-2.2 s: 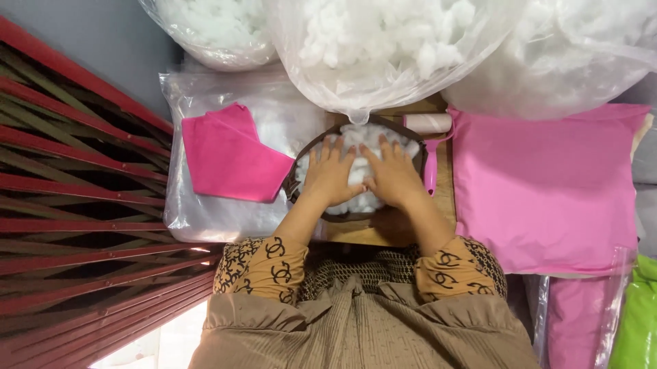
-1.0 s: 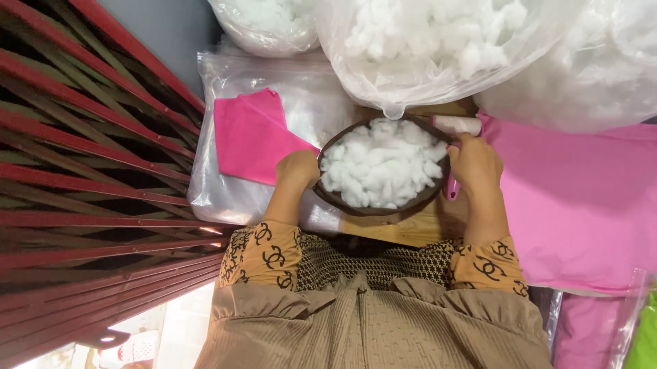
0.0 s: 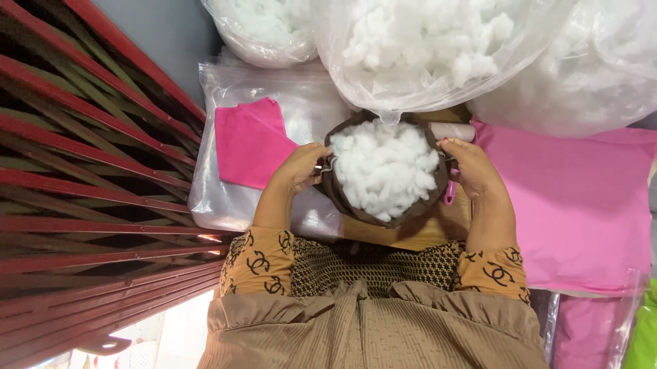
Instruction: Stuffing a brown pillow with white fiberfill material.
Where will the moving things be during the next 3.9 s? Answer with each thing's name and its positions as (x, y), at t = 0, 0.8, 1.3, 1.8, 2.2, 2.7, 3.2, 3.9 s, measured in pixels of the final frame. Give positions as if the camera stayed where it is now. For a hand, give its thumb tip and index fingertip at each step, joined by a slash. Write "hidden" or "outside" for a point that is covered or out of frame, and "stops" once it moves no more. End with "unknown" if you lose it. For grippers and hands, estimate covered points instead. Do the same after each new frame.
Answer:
brown pillow cover: (384, 170) (383, 165) (382, 164) (383, 163) (383, 161) (383, 167) (383, 171) (391, 182)
left hand: (329, 147)/(328, 153) (315, 157)/(320, 155) (321, 149)/(325, 146) (322, 165)/(323, 162) (320, 146)/(329, 139) (315, 163)/(325, 164) (313, 162)/(319, 163) (338, 163)/(336, 160)
right hand: (439, 142)/(437, 146) (449, 159)/(450, 146) (442, 140)/(441, 136) (444, 159)/(448, 136) (465, 134)/(460, 120) (444, 162)/(445, 139) (446, 162)/(450, 147) (441, 162)/(443, 142)

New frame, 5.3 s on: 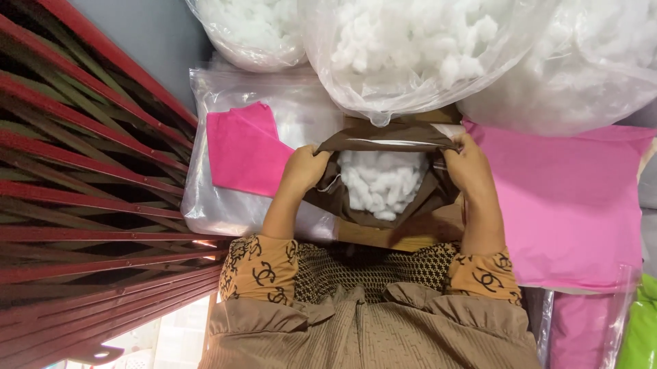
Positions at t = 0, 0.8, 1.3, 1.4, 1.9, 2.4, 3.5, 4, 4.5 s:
brown pillow cover: (384, 176) (378, 166) (373, 160) (372, 165) (386, 165) (389, 167) (390, 169) (382, 168) (381, 176)
left hand: (327, 155)/(322, 160) (299, 152)/(312, 150) (316, 167)/(302, 117) (312, 180)/(307, 128) (319, 165)/(328, 134) (321, 155)/(313, 131) (300, 157)/(308, 156) (299, 179)/(296, 140) (354, 169)/(349, 163)
right hand: (442, 151)/(447, 145) (457, 141)/(458, 123) (456, 158)/(458, 156) (450, 163)/(437, 157) (461, 152)/(456, 125) (502, 129)/(479, 117) (484, 125)/(475, 122) (457, 159)/(454, 138) (404, 169)/(405, 159)

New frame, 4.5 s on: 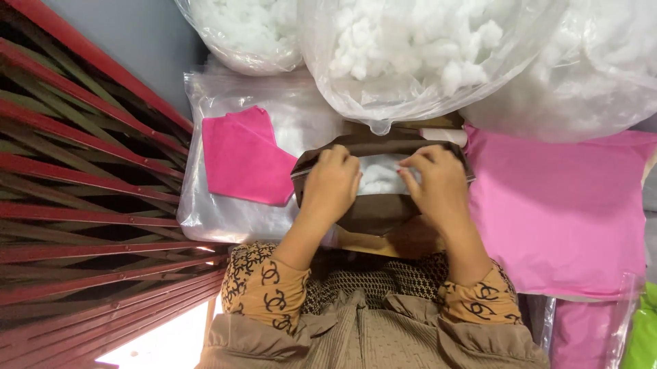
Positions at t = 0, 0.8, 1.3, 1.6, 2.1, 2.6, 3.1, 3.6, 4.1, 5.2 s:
left hand: (353, 174)/(349, 168) (356, 215)/(353, 168) (363, 167)/(363, 138) (366, 165)/(363, 137) (370, 173)/(367, 149) (371, 173)/(368, 147) (407, 16)/outside (419, 14)/(422, 5) (383, 177)/(386, 171) outside
right hand: (404, 173)/(405, 163) (358, 195)/(374, 172) (371, 170)/(380, 142) (376, 167)/(379, 140) (378, 179)/(377, 153) (380, 174)/(383, 145) (434, 20)/outside (484, 4)/outside (390, 174)/(388, 159) unknown

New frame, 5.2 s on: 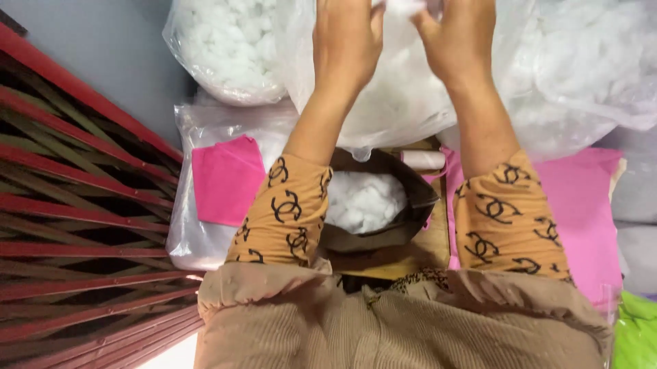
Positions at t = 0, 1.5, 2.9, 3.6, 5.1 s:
small white fiberfill tuft: hidden outside (359, 189) (353, 188) (366, 175)
left hand: (379, 3)/outside outside (362, 203)/(359, 173) (350, 198)/(345, 175) (338, 178)/(339, 169)

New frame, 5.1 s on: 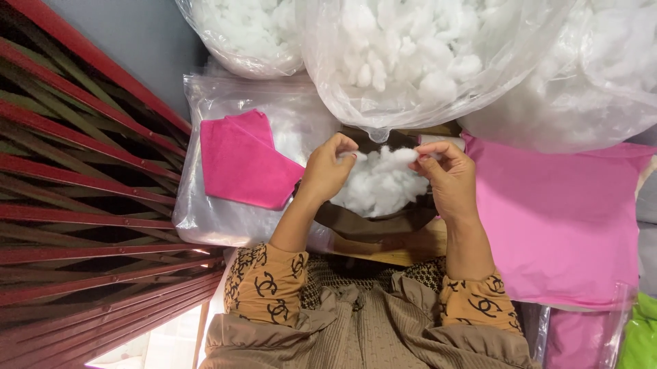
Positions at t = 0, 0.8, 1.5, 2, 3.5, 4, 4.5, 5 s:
small white fiberfill tuft: hidden hidden hidden hidden (409, 150) (394, 153) (386, 159) (366, 151)
left hand: (353, 159)/(356, 150) (373, 183)/(375, 168) (367, 182)/(369, 152) (364, 175)/(363, 148) (398, 147)/(390, 121) (369, 160)/(373, 147) (382, 169)/(383, 155) (363, 160)/(366, 150)
right hand: (418, 155)/(420, 150) (410, 174)/(404, 164) (379, 175)/(377, 150) (374, 176)/(380, 148) (414, 163)/(412, 139) (424, 162)/(429, 132) (393, 164)/(398, 150) (404, 164)/(410, 144)

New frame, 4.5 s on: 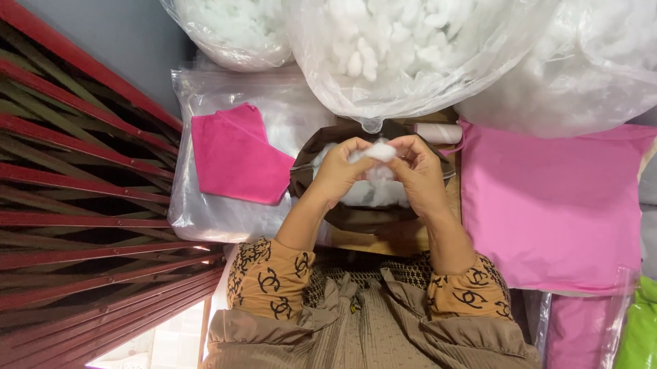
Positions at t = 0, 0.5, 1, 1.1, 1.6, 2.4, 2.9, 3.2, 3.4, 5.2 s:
small white fiberfill tuft: (378, 153) (357, 145) (356, 146) (348, 149) (367, 159) (347, 155) (355, 153) (371, 154) hidden hidden
left hand: (374, 163)/(375, 149) (354, 155)/(357, 144) (337, 154)/(344, 147) (336, 157)/(343, 147) (358, 165)/(365, 152) (349, 158)/(355, 142) (356, 164)/(361, 146) (363, 151)/(360, 138) (355, 162)/(352, 146) unknown
right hand: (385, 158)/(390, 144) (396, 157)/(401, 136) (390, 164)/(391, 152) (394, 161)/(397, 135) (381, 172)/(380, 163) (369, 194)/(370, 191) (404, 154)/(401, 148) (373, 163)/(374, 146) (369, 166)/(368, 146) outside

